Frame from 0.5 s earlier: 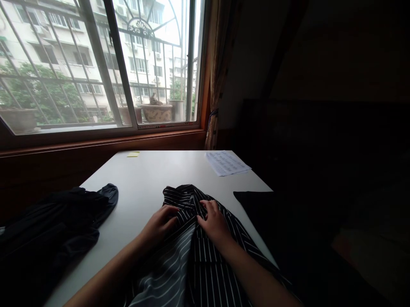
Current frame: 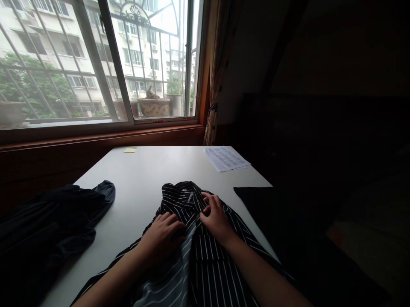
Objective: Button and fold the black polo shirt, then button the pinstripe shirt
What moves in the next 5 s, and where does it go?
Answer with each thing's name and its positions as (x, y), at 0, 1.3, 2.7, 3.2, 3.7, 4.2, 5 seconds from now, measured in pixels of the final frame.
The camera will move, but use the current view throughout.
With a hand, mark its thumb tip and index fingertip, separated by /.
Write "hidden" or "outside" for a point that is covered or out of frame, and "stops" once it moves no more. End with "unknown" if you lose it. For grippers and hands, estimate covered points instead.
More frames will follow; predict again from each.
black pinstripe shirt: (192, 251) (193, 255) (192, 256) (191, 258) stops
left hand: (182, 237)/(187, 229) (177, 225)/(181, 216) (173, 220)/(178, 217) (175, 222)/(178, 215) (176, 220)/(178, 217) (176, 219)/(176, 218) (175, 220)/(177, 221)
right hand: (205, 213)/(202, 194) (210, 208)/(211, 200) (200, 208)/(203, 196) (198, 212)/(196, 208) (198, 212)/(196, 199) (191, 216)/(187, 203) (188, 217)/(184, 204)

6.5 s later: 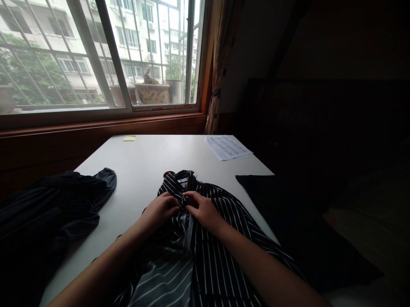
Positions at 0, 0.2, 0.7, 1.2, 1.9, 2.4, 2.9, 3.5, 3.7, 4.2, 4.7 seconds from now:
left hand: (178, 208)/(177, 210) (179, 205)/(178, 207) (185, 207)/(183, 210) (186, 204)/(184, 207) (186, 203)/(183, 207) (186, 204)/(183, 208) (186, 204)/(183, 208) (188, 207)/(186, 210) (187, 206)/(186, 209) (186, 205)/(185, 208) (183, 204)/(183, 205)
right hand: (189, 207)/(182, 196) (189, 206)/(184, 193) (188, 205)/(185, 192) (188, 204)/(187, 191) (189, 203)/(189, 190) (189, 204)/(189, 191) (190, 201)/(190, 194) (188, 205)/(187, 196) (188, 205)/(187, 196) (187, 208)/(184, 197) (187, 207)/(186, 193)

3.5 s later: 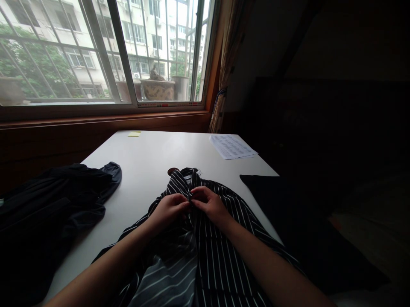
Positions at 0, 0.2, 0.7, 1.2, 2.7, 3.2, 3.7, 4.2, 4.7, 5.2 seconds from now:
right hand: (193, 202)/(192, 193) (193, 201)/(192, 193) (192, 205)/(189, 193) (192, 204)/(191, 190) (192, 204)/(195, 187) (194, 199)/(203, 199) (192, 202)/(193, 200) (193, 203)/(192, 202) stops

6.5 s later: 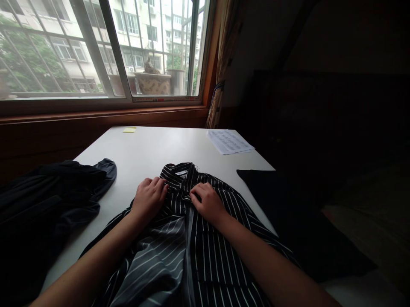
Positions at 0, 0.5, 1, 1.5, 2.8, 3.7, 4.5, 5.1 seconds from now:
black pinstripe shirt: (193, 238) (194, 237) (196, 239) (196, 239) (201, 245) (197, 243) (194, 243) (192, 235)
left hand: (167, 188)/(169, 184) (164, 183)/(183, 174) (163, 175)/(168, 177) (160, 178)/(162, 179) (171, 178)/(171, 170) (162, 196)/(176, 193) (155, 184)/(158, 183) (166, 170)/(170, 164)
right hand: (192, 195)/(191, 196) (194, 196)/(185, 182) (198, 198)/(189, 180) (199, 194)/(195, 188) (203, 185)/(209, 168) (207, 189)/(201, 187) (206, 185)/(202, 182) (210, 183)/(207, 176)

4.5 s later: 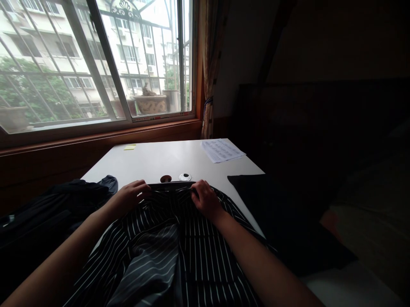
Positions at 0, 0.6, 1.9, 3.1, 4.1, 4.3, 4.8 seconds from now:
left hand: (149, 195)/(153, 194) (160, 182)/(164, 176) (163, 204)/(168, 202) (172, 230)/(171, 203) (167, 230)/(173, 204) (167, 229)/(174, 204) (170, 216)/(174, 204)
right hand: (194, 193)/(191, 190) (199, 190)/(195, 184) (187, 200)/(185, 199) (171, 225)/(179, 216) (178, 219)/(177, 210) (182, 210)/(181, 208) (181, 205)/(181, 206)

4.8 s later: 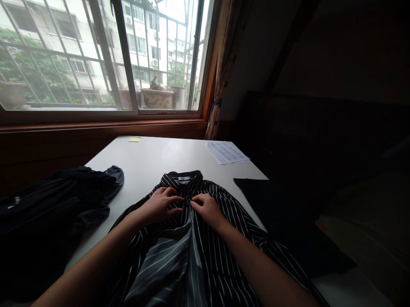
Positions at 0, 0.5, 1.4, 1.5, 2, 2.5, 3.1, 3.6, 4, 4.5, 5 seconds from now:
left hand: (181, 212)/(185, 201) (186, 206)/(188, 205) (185, 207)/(185, 207) (186, 208)/(185, 207) (184, 207)/(184, 207) (187, 205)/(185, 207) stops

